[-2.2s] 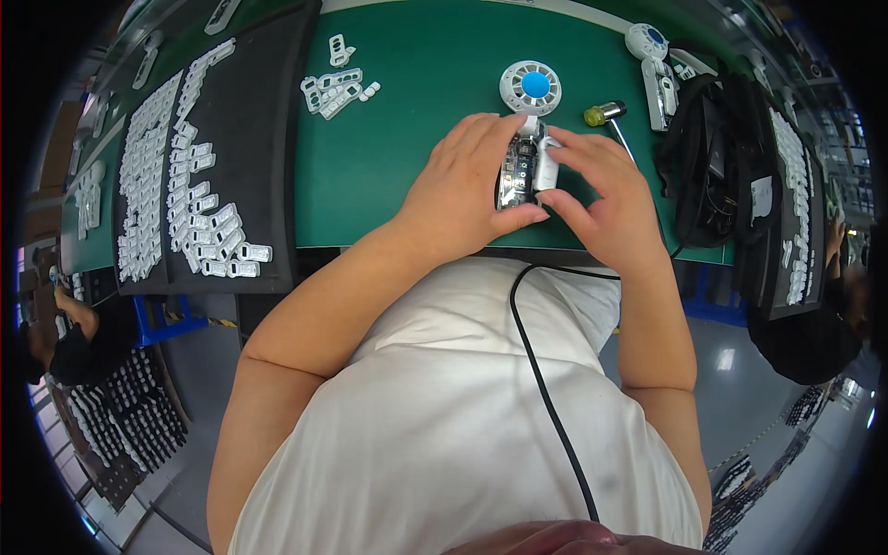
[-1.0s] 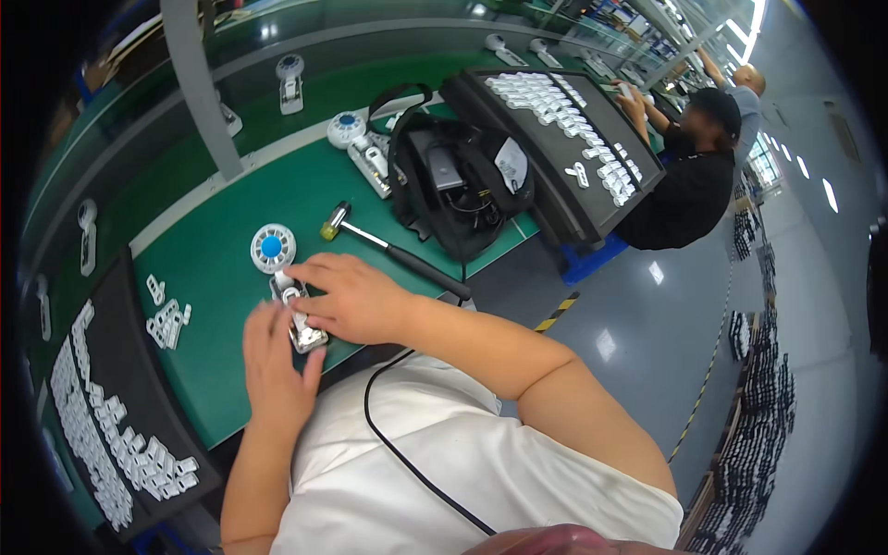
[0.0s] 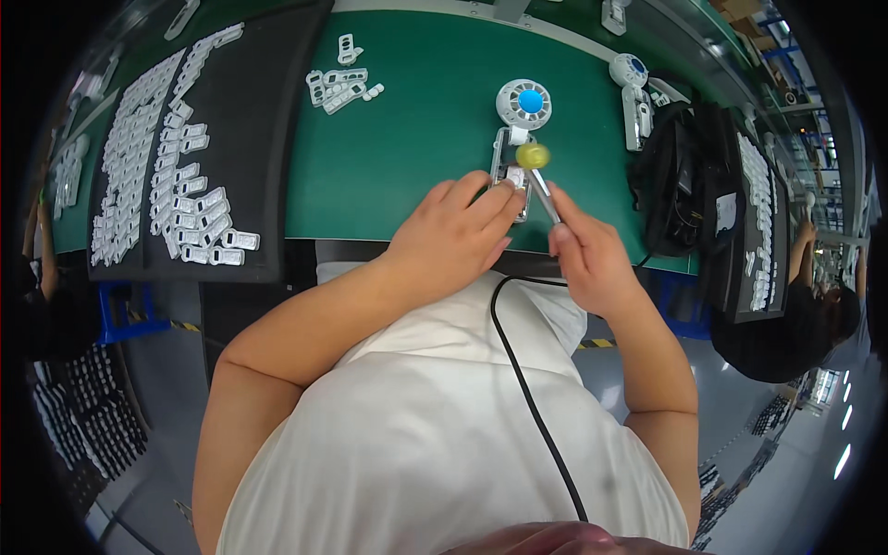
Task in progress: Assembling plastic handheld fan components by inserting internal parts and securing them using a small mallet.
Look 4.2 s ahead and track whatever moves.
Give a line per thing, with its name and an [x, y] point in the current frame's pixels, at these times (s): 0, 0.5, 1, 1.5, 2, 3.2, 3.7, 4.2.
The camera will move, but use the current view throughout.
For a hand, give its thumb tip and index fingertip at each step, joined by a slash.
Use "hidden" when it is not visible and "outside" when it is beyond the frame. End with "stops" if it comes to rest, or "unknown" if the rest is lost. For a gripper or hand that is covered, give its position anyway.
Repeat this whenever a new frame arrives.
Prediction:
small mallet with yellow tip: [549, 205] [639, 238] [554, 205] [621, 256] [561, 234] [603, 182] stops
white handheld fan with blue center: [518, 143] [521, 145] [521, 144] [520, 146] [519, 146] [514, 146] [505, 138] [602, 5]
white plastic cover plate: [515, 175] [521, 168] [517, 167] [517, 177] [516, 175] [513, 170] [514, 153] hidden
left hand: [494, 243]/[519, 198] [493, 239]/[522, 202] [490, 236]/[519, 198] [515, 221]/[529, 150] [515, 219]/[523, 139] [505, 228]/[509, 175] [444, 241]/[458, 186] [458, 243]/[470, 207]
right hand: [563, 233]/[553, 186] [606, 243]/[603, 190] [576, 227]/[564, 186] [603, 264]/[592, 215] [575, 246]/[561, 213] [529, 206]/[534, 167] [514, 200]/[510, 162] [603, 23]/[602, 17]

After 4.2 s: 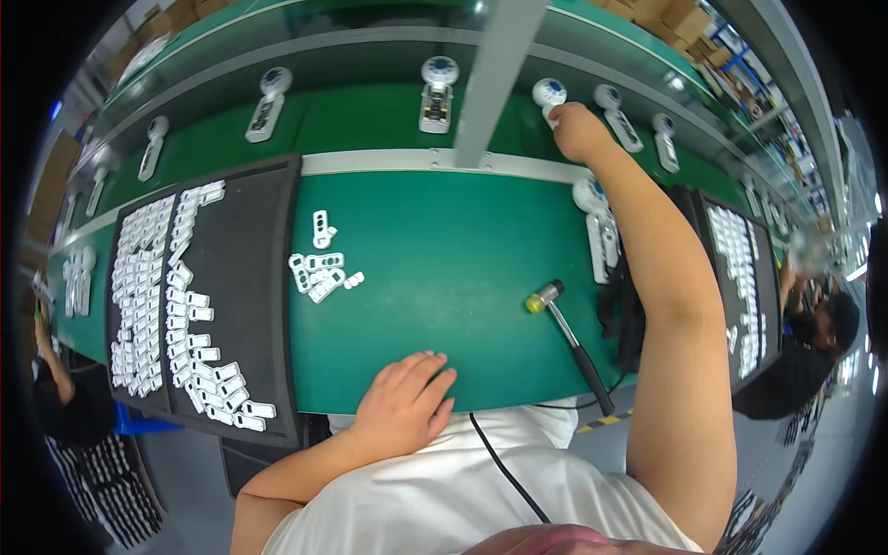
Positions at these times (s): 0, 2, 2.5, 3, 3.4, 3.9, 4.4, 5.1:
small mallet with yellow tip: [573, 343] [573, 343] [573, 343] [573, 343] [573, 343] [573, 343] [566, 326] [513, 384]
white handheld fan with blue center: [437, 96] [437, 96] [453, 276] [459, 275] [463, 275] [463, 273] [463, 276] [472, 267]
white plastic cover plate: hidden [429, 377] [502, 334] [504, 330] [460, 339] [452, 338] stops
left hand: [444, 402]/[449, 374] [421, 413]/[420, 400] [455, 375]/[443, 321] [455, 375]/[449, 325] [460, 376]/[443, 305] [459, 375]/[438, 301] [455, 401]/[459, 363] [456, 399]/[463, 361]
right hand: [559, 130]/[557, 122] [428, 415]/[432, 379] [507, 357]/[510, 333] [506, 353]/[510, 327] [471, 362]/[466, 332] [465, 361]/[454, 332] [562, 322]/[570, 299] [507, 377]/[491, 339]

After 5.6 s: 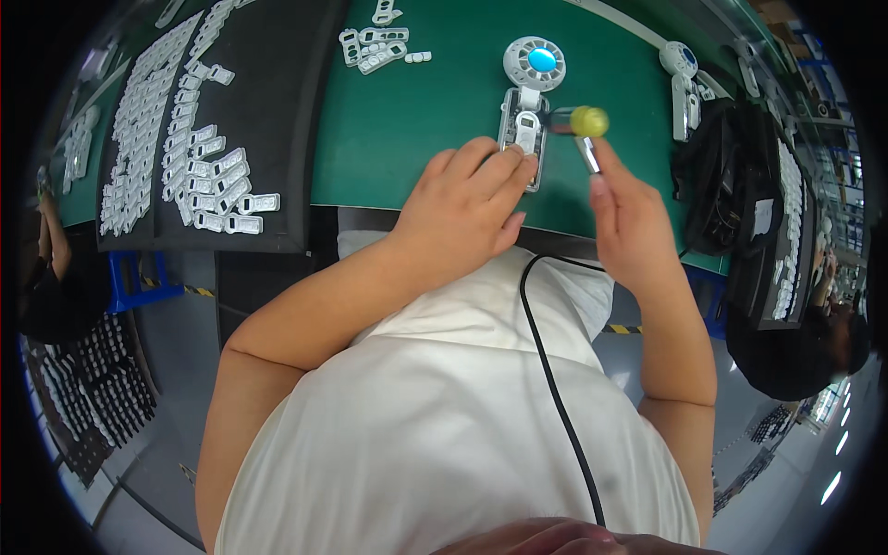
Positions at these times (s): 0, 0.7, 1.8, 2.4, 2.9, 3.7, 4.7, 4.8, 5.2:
small mallet with yellow tip: [594, 166] [642, 211] [641, 169] stops
white handheld fan with blue center: [529, 108] [529, 108] [545, 97] [642, 65] outside outside stops
white handheld fan with blue center: hidden hidden hidden outside outside [589, 116] [567, 125] stops
white plastic cover plate: [527, 133] [525, 136] [521, 137] [609, 117] hidden hidden hidden hidden hidden
white plastic cover plate: [221, 74] [221, 74] [221, 74] [221, 74] [221, 74] [221, 74] [239, 55] [318, 50] [560, 136]
left hand: [508, 220]/[532, 168] [528, 187]/[524, 97] [519, 193]/[518, 143] [487, 213]/[496, 189] [468, 234]/[478, 216] [494, 248]/[502, 231] [253, 70]/[244, 75] [315, 81]/[312, 82] [526, 159]/[533, 141]
right hand: [593, 180]/[589, 136] [594, 210]/[592, 160] [553, 189]/[557, 149] [603, 157]/[603, 124] outside [575, 201]/[575, 153] [567, 188]/[577, 152] [554, 191]/[560, 155] [552, 175]/[569, 131]

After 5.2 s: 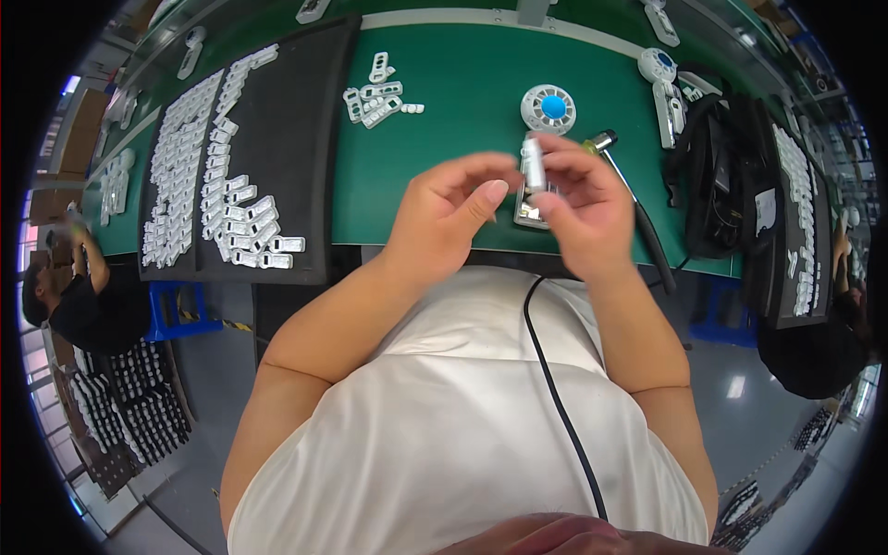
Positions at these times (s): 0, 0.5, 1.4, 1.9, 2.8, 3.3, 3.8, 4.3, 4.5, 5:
small mallet with yellow tip: [631, 197] [631, 197] [631, 197] [631, 197] [575, 213] [623, 206] [622, 186] [630, 181] stops
white handheld fan with blue center: [542, 146] [543, 153] [542, 151] [545, 156] [548, 153] [545, 153] [545, 152] [548, 154] [549, 152] [571, 103]
white plastic cover plate: [533, 165] [579, 199] [543, 179] [544, 173] [545, 184] [544, 177] [541, 176] [546, 175] [546, 176] hidden
left hand: [505, 191]/[514, 173] [539, 219]/[542, 162] [546, 220]/[537, 131] [538, 245]/[545, 173] [537, 256]/[551, 206] [534, 250]/[550, 202] [522, 229]/[537, 181] [536, 233]/[539, 184] [534, 234]/[542, 185] [542, 357]/[584, 342]
right hand: [533, 201]/[545, 159] [580, 228]/[587, 202] [549, 206]/[549, 172] [555, 209]/[550, 176] [607, 239]/[600, 186] [620, 230]/[616, 183] [624, 211]/[621, 173] [563, 215]/[566, 169] [548, 216]/[558, 165] [595, 148]/[581, 123]

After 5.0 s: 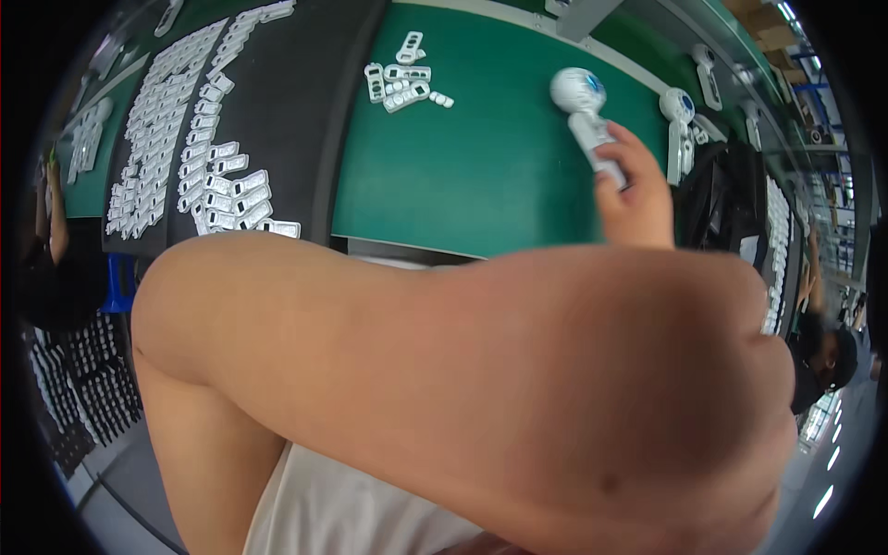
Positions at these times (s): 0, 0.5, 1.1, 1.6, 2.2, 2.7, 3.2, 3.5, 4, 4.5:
small mallet with yellow tip: [648, 223] [648, 223] [648, 223] [648, 223] [648, 223] [648, 223] [648, 223] [648, 223] [648, 223] [602, 255]
white handheld fan with blue center: hidden hidden [649, 151] [573, 186] [563, 178] stops
white plastic cover plate: hidden hidden hidden [518, 188] [593, 225] [593, 224] [583, 212] [561, 206] stops
left hand: [586, 386]/[632, 378] [332, 227]/[347, 200] [232, 83]/[226, 80] [493, 211]/[485, 205] [557, 241]/[562, 179] [559, 249]/[560, 187] [558, 256]/[564, 182] [556, 261]/[566, 163] [530, 280]/[562, 228] [532, 270]/[562, 228]
right hand: [604, 175]/[596, 149] [587, 3]/outside [664, 188]/[652, 155] [535, 231]/[555, 184] [592, 248]/[607, 220] [592, 247]/[603, 220] [581, 238]/[594, 205] [559, 233]/[569, 202] [603, 227]/[613, 196] [601, 271]/[596, 230]

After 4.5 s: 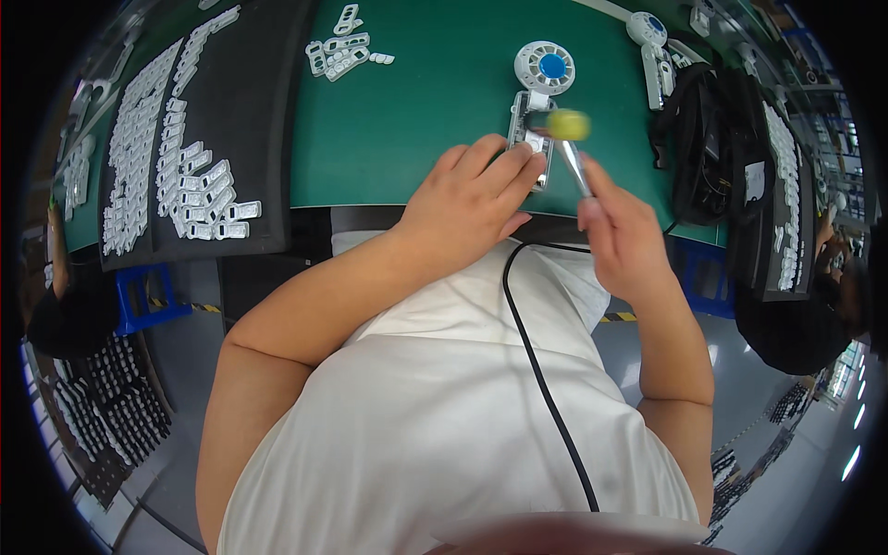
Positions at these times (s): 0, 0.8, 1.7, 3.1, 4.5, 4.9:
small mallet with yellow tip: [580, 180] [629, 156] [624, 135] stops
white handheld fan with blue center: hidden hidden hidden [608, 49] [519, 118] [518, 122]
left hand: [517, 217]/[539, 164] [522, 209]/[545, 148] [518, 200]/[527, 146] [295, 106]/[290, 98] [512, 175]/[515, 119] [516, 193]/[517, 133]
right hand: [591, 206]/[578, 161] [631, 176]/[626, 146] [560, 180]/[563, 145] [623, 95]/[612, 52] [562, 177]/[579, 141] [571, 186]/[577, 150]

